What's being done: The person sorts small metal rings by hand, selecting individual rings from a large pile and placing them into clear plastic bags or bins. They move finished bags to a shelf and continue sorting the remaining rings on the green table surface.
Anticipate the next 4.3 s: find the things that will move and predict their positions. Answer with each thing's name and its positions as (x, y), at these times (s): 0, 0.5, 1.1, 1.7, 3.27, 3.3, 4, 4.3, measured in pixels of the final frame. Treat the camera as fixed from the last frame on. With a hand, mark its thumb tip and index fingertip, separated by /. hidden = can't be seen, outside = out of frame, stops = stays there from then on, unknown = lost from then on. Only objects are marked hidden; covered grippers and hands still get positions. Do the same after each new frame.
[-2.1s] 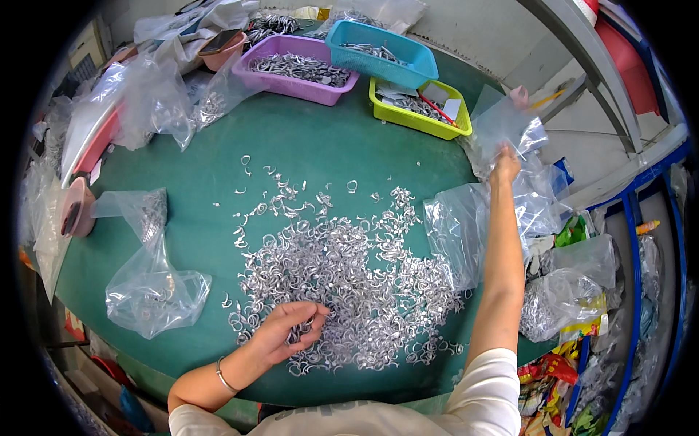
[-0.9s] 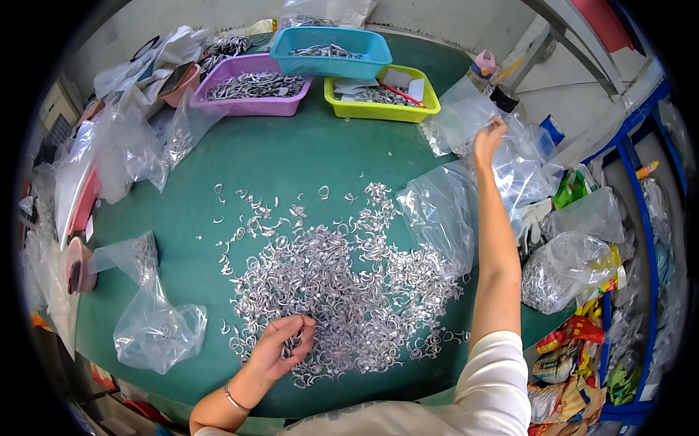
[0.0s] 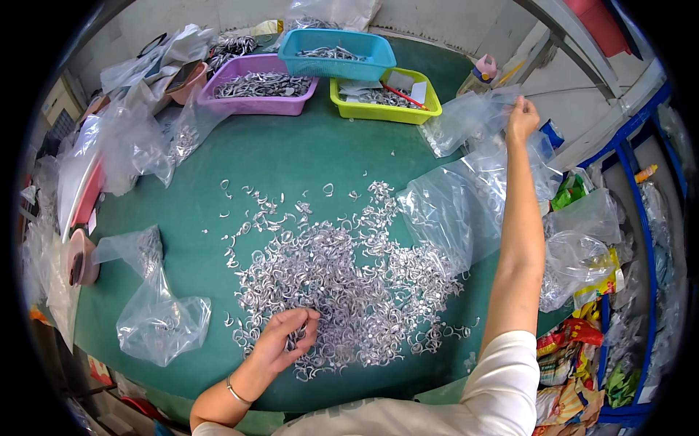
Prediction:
handful of metal rings: (295, 338) (301, 341) (356, 356) (293, 377) hidden hidden hidden (156, 326)
clear plastic bag for flat metal pieces: (497, 153) (502, 140) (413, 258) (423, 258) (408, 261) (409, 262) (421, 267) (426, 307)
handful of flat metal pieces: hidden (479, 171) (379, 312) (398, 289) hidden hidden hidden hidden
left hand: (300, 314)/(315, 317) (309, 313)/(325, 312) (373, 320)/(383, 309) (274, 335)/(316, 328) (178, 292)/(176, 284) (179, 292)/(176, 284) (187, 312)/(186, 307) (265, 373)/(272, 356)
right hand: (519, 94)/(515, 99) (550, 100)/(539, 100) (499, 200)/(475, 204) (484, 224)/(467, 221) (486, 234)/(463, 227) (485, 234)/(462, 228) (480, 243)/(470, 236) (469, 293)/(449, 279)

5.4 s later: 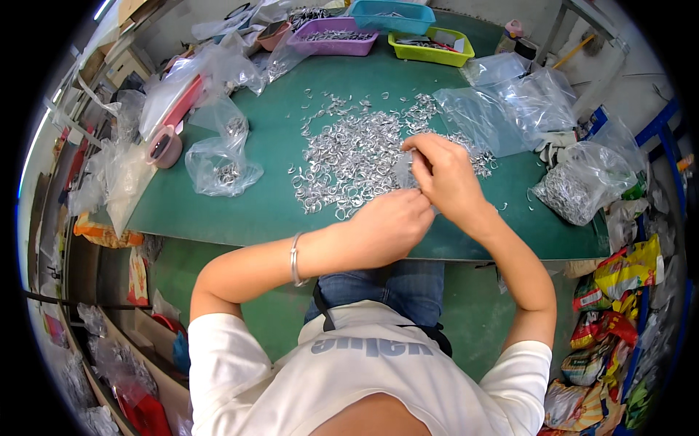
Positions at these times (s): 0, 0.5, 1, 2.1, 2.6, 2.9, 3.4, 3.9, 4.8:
clear plastic bag for flat metal pieces: (406, 172) (407, 191) (388, 161) (402, 148) (422, 115) (405, 35) (249, 30) (198, 58) (214, 55)
handful of flat metal pieces: hidden hidden (378, 183) (392, 178) (386, 181) (345, 178) (305, 155) (316, 162) (300, 160)
left hand: (411, 227)/(421, 212) (419, 205)/(419, 170) (373, 138)/(403, 146) (396, 157)/(411, 161) (384, 160)/(400, 159) (336, 162)/(350, 155) (297, 142)/(308, 136) (310, 146)/(320, 139) (294, 147)/(304, 139)
right hand: (417, 157)/(408, 145) (350, 225)/(343, 209) (325, 191)/(321, 179) (429, 118)/(422, 131) (465, 84)/(456, 89) (443, 61)/(440, 62) (259, 45)/(265, 33) (192, 66)/(193, 58) (289, 51)/(287, 51)

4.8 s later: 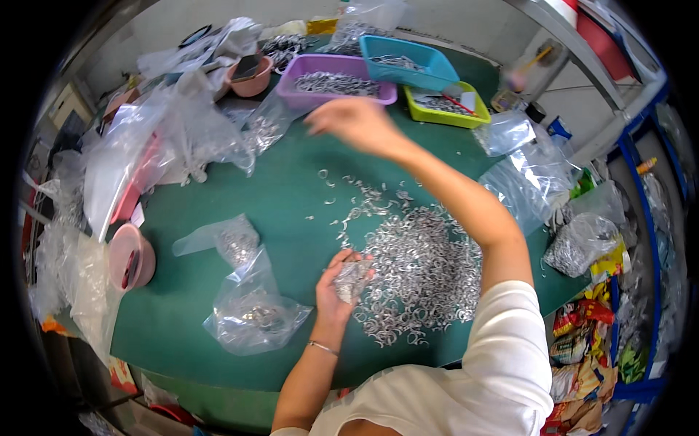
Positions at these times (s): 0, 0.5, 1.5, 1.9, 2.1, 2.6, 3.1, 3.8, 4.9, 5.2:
handful of flat metal pieces: (351, 280) (330, 283) (330, 303) (331, 304) (330, 305) (331, 308) (380, 308) (456, 321) (448, 348) (449, 347)
clear plastic bag with metal discs: hidden (561, 175) (561, 175) (561, 175) (561, 175) (556, 175) (577, 149) (531, 326) (510, 347) (510, 345)
small clear bag of metal parts: (505, 133) (508, 137) (495, 131) (503, 131) (517, 138) (519, 144) stops
left hand: (339, 264)/(348, 250) (319, 269)/(320, 253) (317, 289)/(314, 273) (318, 291)/(315, 275) (316, 292)/(312, 276) (316, 294)/(313, 278) (372, 287)/(371, 274) (459, 292)/(466, 282) (459, 325)/(461, 314) (455, 321)/(459, 318)
right hand: (321, 124)/(313, 121) (515, 143)/(529, 150) (474, 150)/(478, 149) (488, 151)/(492, 140) (507, 145)/(517, 138) (530, 142)/(530, 145) (569, 145)/(565, 144) (536, 243)/(498, 227) (522, 268)/(474, 285) (525, 292)/(487, 268)

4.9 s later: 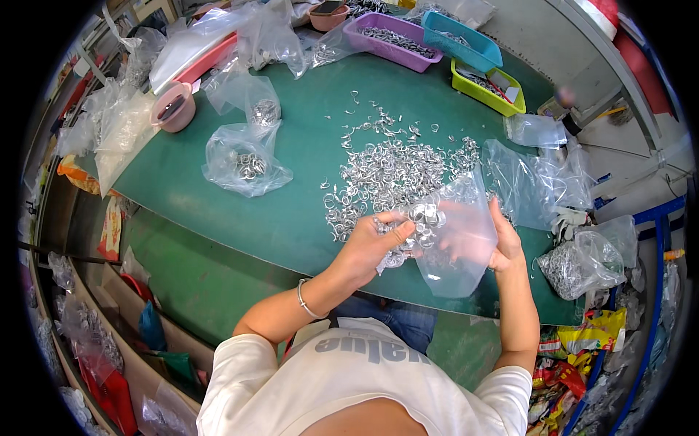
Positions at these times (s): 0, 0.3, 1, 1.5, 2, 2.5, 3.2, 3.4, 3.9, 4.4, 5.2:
handful of flat metal pieces: (393, 253) (394, 253) (379, 246) (416, 242) (364, 247) (372, 250) (383, 248) (386, 246) (387, 246) (390, 248) (378, 258)
clear plastic bag with metal discs: (448, 231) (449, 233) (451, 229) (552, 189) (556, 125) (541, 132) (543, 120) (533, 115) (542, 127) (542, 127) (556, 120)
left hand: (410, 225)/(418, 223) (409, 221)/(415, 226) (398, 214)/(404, 219) (423, 220)/(430, 220) (362, 225)/(367, 222) (369, 228)/(374, 227) (379, 228)/(383, 228) (382, 228)/(386, 228) (381, 229)/(387, 231) (385, 230)/(390, 232) (373, 239)/(378, 237)
right hand: (493, 195)/(442, 202) (491, 219)/(459, 190) (506, 188)/(494, 187) (579, 160)/(568, 165) (584, 101)/(578, 99) (543, 130)/(552, 157) (518, 133)/(524, 126) (522, 138)/(526, 129) (544, 161)/(547, 162) (542, 149)/(543, 150) (544, 131)/(545, 133)

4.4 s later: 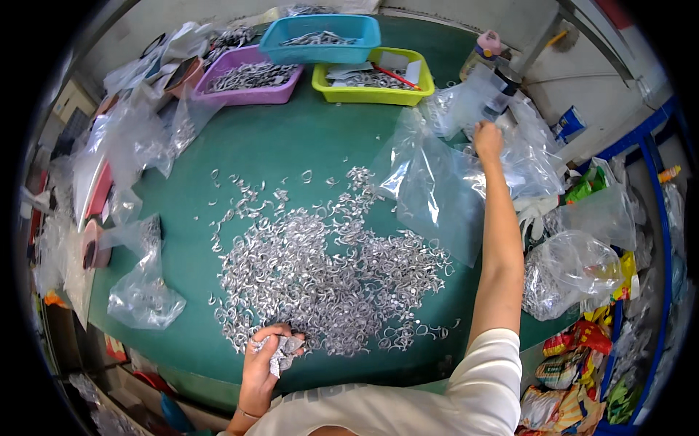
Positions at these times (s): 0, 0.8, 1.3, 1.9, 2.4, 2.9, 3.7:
handful of flat metal pieces: (284, 352) (279, 362) (277, 368) (258, 382) (236, 431) (223, 429) (182, 420)
clear plastic bag with metal discs: (464, 100) (480, 87) (472, 107) hidden hidden hidden hidden
left hand: (271, 337)/(282, 333) (266, 347)/(273, 340) (265, 351)/(271, 346) (217, 370)/(237, 353) (212, 433)/(205, 424) (204, 425)/(197, 413) (175, 423)/(174, 417)
right hand: (477, 126)/(480, 127) (473, 103)/(475, 105) (489, 115)/(487, 119) (453, 105)/(487, 101) outside/(206, 435) outside (125, 350)/(119, 350)

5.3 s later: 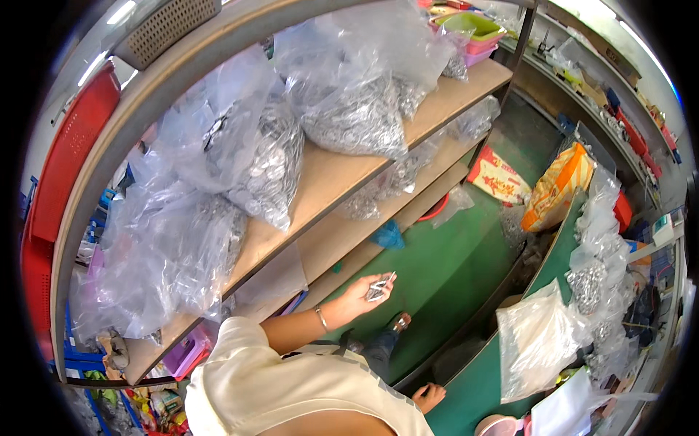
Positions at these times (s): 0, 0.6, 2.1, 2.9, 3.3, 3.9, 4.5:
handful of flat metal pieces: (379, 288) (433, 273) (412, 69) hidden hidden hidden hidden
left hand: (381, 275)/(391, 274) (436, 258)/(443, 255) (392, 138)/(383, 117) (313, 38)/(307, 35) (326, 59)/(326, 58) (323, 67)/(320, 65) (321, 66)/(316, 63)
right hand: (427, 388)/(430, 385) (455, 272)/(446, 264) (405, 57)/(401, 54) (352, 71)/(340, 66) (369, 65)/(356, 61) (310, 32)/(307, 26) (318, 38)/(315, 33)

